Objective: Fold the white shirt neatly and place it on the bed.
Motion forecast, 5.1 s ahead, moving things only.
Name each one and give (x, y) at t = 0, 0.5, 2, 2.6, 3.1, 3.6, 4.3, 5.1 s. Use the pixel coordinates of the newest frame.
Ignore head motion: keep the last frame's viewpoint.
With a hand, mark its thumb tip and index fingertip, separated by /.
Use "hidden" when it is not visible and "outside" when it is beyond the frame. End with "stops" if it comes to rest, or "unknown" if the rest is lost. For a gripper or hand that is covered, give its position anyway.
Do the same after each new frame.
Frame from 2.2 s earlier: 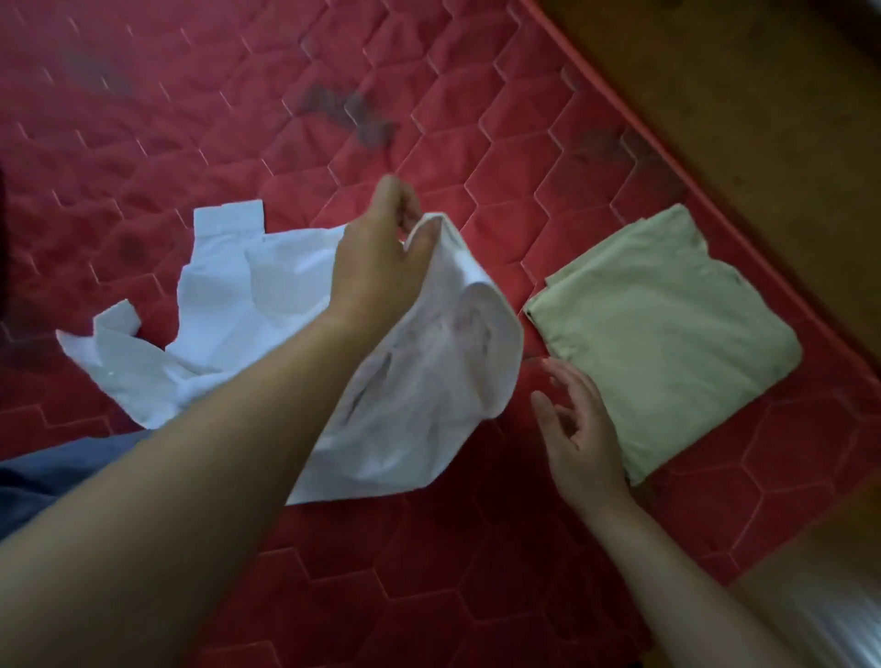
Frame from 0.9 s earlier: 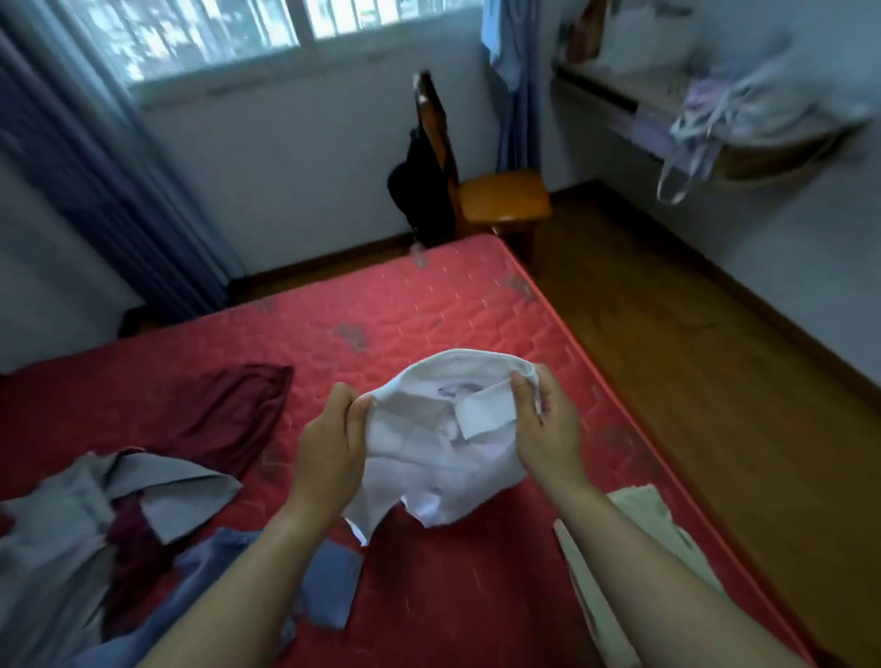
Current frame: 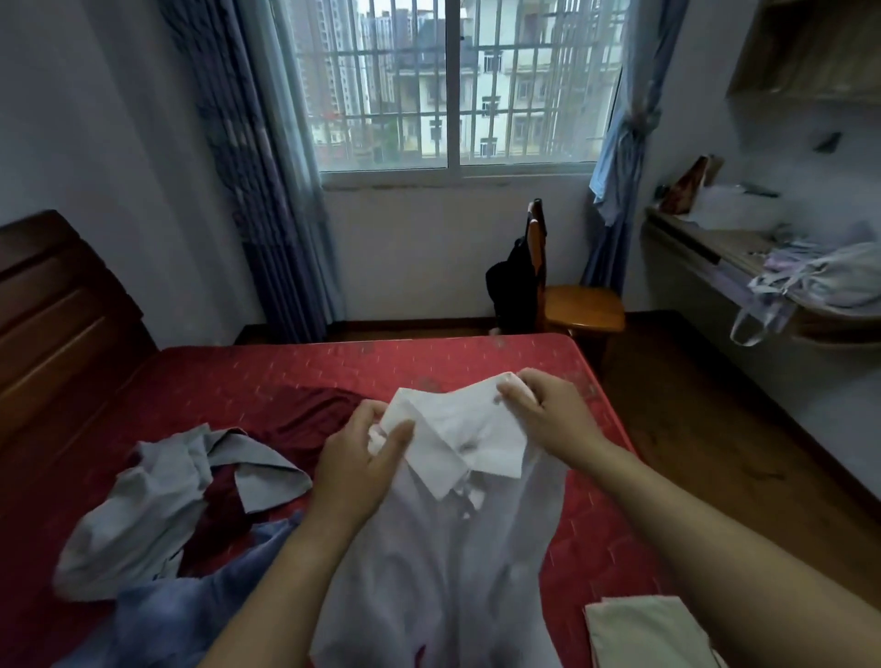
white shirt: (447, 537) (447, 476) (507, 495) (575, 513) outside outside (499, 615) (501, 604)
left hand: (410, 417)/(397, 428) (408, 359)/(407, 378) (458, 437)/(460, 442) (489, 495)/(476, 529) outside outside (443, 554)/(429, 539) outside/(377, 652)
right hand: (499, 380)/(514, 406) (485, 358)/(486, 350) (535, 327)/(544, 289) (632, 358)/(640, 325) (601, 516)/(614, 465) (657, 660)/(663, 585) (505, 501)/(519, 477) (476, 652)/(483, 624)

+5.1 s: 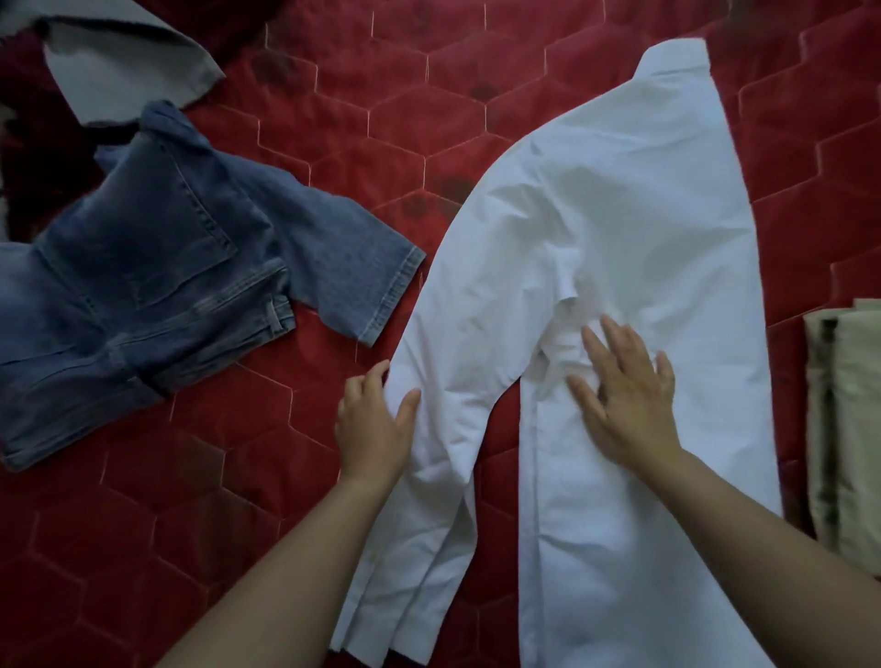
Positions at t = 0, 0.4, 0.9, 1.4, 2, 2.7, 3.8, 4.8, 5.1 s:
white shirt: (640, 303) (626, 314) (605, 332) (578, 342) (544, 365) (501, 369) (646, 372) (645, 389) (660, 388)
left hand: (412, 390)/(384, 362) (428, 416)/(414, 424) (332, 381)/(321, 372) (328, 422)/(312, 399) (317, 481)/(296, 464) (236, 495)/(233, 483) (705, 475)/(690, 439) (605, 453)/(592, 402) (636, 496)/(637, 432)
right hand: (571, 375)/(585, 329) (553, 373)/(584, 332) (427, 375)/(446, 319) (460, 350)/(477, 301) (403, 375)/(419, 331) (381, 436)/(387, 377) (745, 420)/(755, 375) (737, 528)/(756, 485) (772, 611)/(790, 578)

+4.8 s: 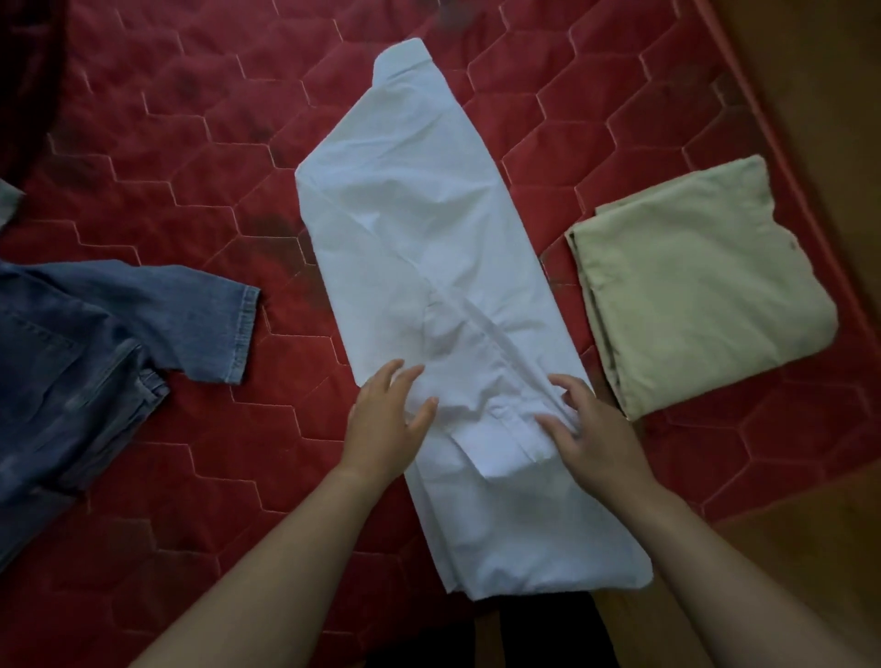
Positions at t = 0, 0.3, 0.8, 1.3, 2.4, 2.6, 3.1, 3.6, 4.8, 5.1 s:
white shirt: (447, 337) (456, 333) (454, 336) (445, 305) (411, 241) (413, 251) (408, 265) (404, 264) (388, 224) (383, 155)
left hand: (433, 397)/(419, 362) (467, 421)/(460, 371) (419, 331)/(406, 293) (395, 246)/(373, 200) (393, 253)/(382, 212) (405, 331)/(390, 300) (408, 384)/(387, 354) (398, 394)/(372, 361) (356, 333)/(373, 319) (276, 183)/(289, 181)
right hand: (538, 415)/(545, 379) (572, 465)/(586, 436) (479, 351)/(503, 308) (475, 230)/(489, 193) (433, 247)/(442, 219) (470, 339)/(479, 315) (513, 367)/(518, 344) (501, 417)/(518, 382) (510, 323)/(503, 261) (531, 63)/(528, 58)

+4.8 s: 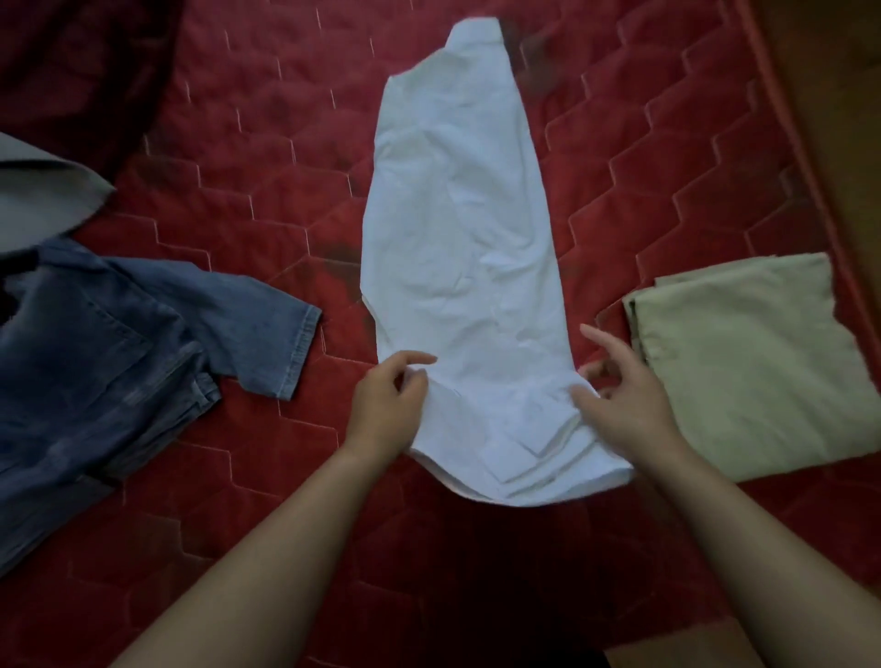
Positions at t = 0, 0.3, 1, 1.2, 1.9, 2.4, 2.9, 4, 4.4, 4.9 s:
white shirt: (468, 275) (471, 235) (460, 252) (455, 300) (459, 340) (450, 333) (454, 328) (451, 345) (454, 348) (459, 339)
left hand: (420, 372)/(439, 362) (368, 222)/(378, 221) (418, 351)/(395, 319) (420, 423)/(392, 390) (412, 383)/(397, 363) (432, 430)/(432, 389) (412, 480)/(413, 463) (354, 276)/(356, 260) (368, 276)/(355, 251) (363, 312)/(337, 284)
right hand: (571, 385)/(575, 327) (631, 150)/(625, 142) (509, 328)/(534, 282) (512, 395)/(534, 344) (536, 347)/(557, 309) (480, 405)/(474, 361) (506, 471)/(500, 447) (469, 247)/(469, 240) (480, 261)/(492, 226) (482, 220)/(482, 214)

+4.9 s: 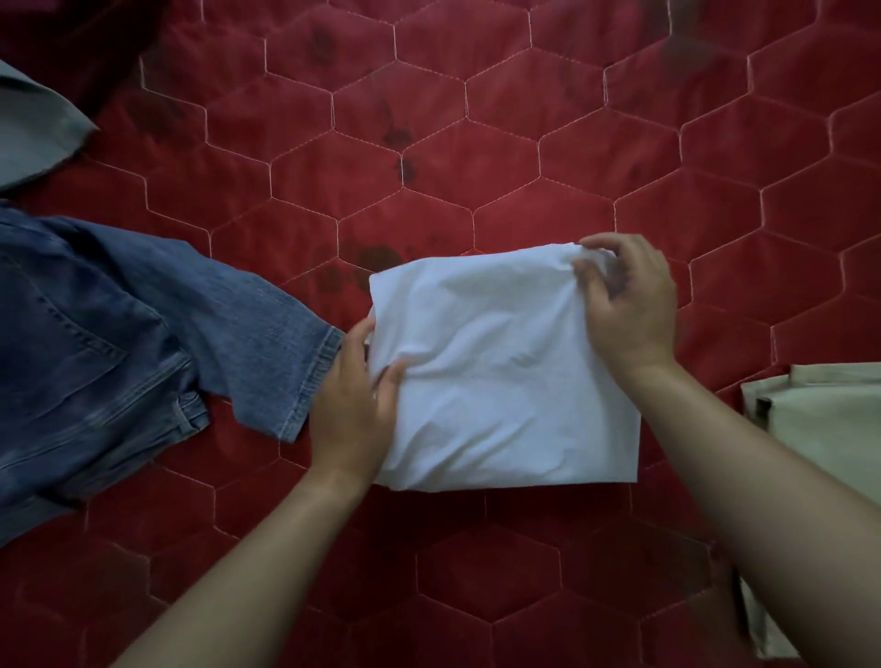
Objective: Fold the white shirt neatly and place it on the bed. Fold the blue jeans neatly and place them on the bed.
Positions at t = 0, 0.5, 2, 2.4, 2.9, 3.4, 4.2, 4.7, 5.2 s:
white shirt: (502, 369) (497, 364) (503, 413) stops
blue jeans: (84, 364) (84, 364) (84, 364) (84, 364) (84, 364) outside (13, 392) outside outside
left hand: (401, 359)/(372, 315) (440, 414)/(436, 361) (102, 517)/(86, 441) outside (25, 556)/(21, 516) outside outside outside outside
right hand: (584, 259)/(585, 249) (511, 327)/(506, 279) (163, 494)/(212, 412) (78, 478)/(95, 422) (124, 489)/(116, 448) (11, 432)/(28, 415) (53, 490)/(15, 453) (56, 491)/(22, 454) (25, 511)/(23, 462)

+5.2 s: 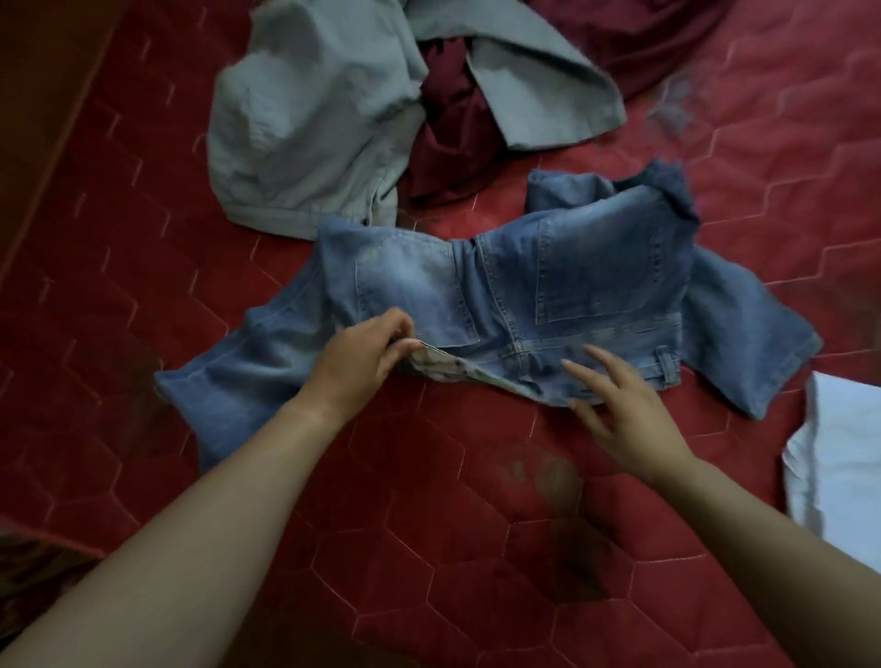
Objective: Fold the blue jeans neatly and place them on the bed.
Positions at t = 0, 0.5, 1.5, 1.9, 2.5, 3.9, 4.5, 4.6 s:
right hand: (569, 403)/(564, 363) (688, 562)/(858, 112) unknown

